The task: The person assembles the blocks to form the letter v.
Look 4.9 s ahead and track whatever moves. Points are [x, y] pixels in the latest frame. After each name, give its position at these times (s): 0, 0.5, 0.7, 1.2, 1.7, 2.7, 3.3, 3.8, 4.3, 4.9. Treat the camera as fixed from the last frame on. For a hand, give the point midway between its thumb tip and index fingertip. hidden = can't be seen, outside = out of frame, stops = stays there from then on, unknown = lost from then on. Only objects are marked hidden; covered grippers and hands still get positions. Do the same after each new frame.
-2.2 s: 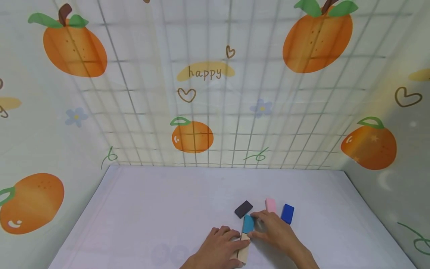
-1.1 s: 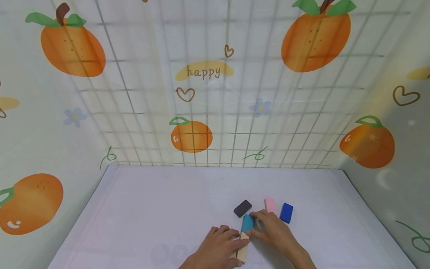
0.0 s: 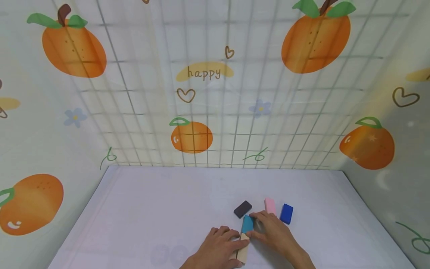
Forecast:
dark blue block: [287, 214] [287, 214] [287, 214] [287, 214] [287, 214] [286, 213] [286, 213] [283, 211] [276, 209] [266, 208]
right hand: [260, 221] [261, 220] [266, 219] [286, 215] [294, 212] [295, 211] [296, 211] [293, 209] [286, 208] [276, 206]

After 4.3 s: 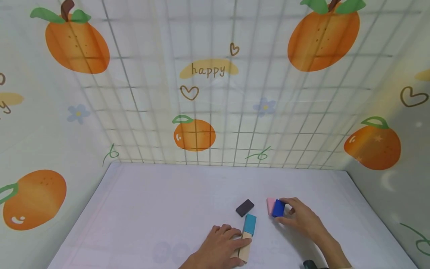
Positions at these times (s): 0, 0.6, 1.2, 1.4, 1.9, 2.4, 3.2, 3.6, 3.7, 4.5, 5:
dark blue block: [278, 208] [268, 208] [261, 207] [259, 207] [256, 206] [253, 205] stops
right hand: [289, 207] [279, 206] [271, 206] [269, 205] [267, 204] stops

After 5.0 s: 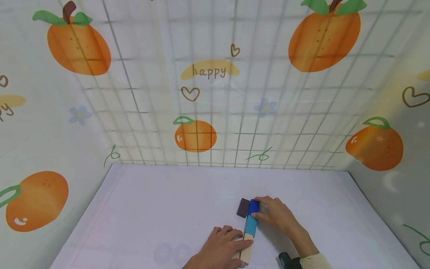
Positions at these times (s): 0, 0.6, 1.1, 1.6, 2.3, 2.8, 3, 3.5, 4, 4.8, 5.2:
right hand: [265, 204] [265, 204] [265, 204] [265, 205] [266, 203] [266, 212] [263, 216] [258, 225] [257, 227] unknown

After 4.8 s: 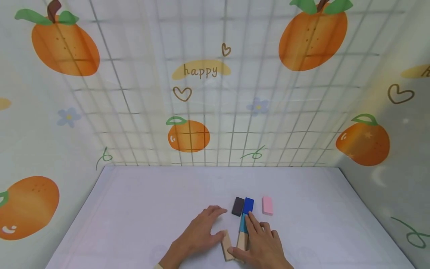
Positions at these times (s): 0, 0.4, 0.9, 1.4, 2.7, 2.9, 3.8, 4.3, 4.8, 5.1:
left hand: [240, 217] [240, 212] [240, 212] [241, 212] [249, 202] [250, 202] [250, 203] [250, 203] [247, 203] [244, 204]

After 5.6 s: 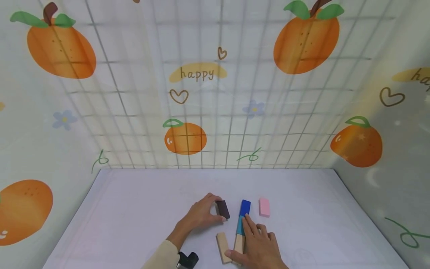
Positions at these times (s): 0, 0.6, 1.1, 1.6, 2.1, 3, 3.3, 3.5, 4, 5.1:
dark brown block: [222, 209] [222, 211] [221, 216] [220, 221] stops
left hand: [237, 206] [236, 208] [236, 213] [235, 217] [234, 218] stops

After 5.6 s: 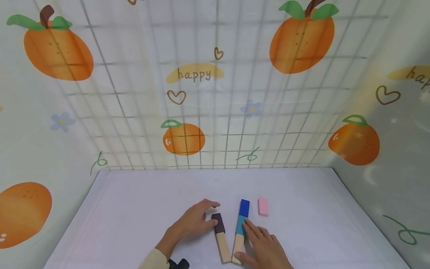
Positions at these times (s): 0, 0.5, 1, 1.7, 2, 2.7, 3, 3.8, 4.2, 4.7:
left hand: [232, 210] [245, 199] [253, 195] [262, 196] [266, 196] [273, 199] [275, 200] stops

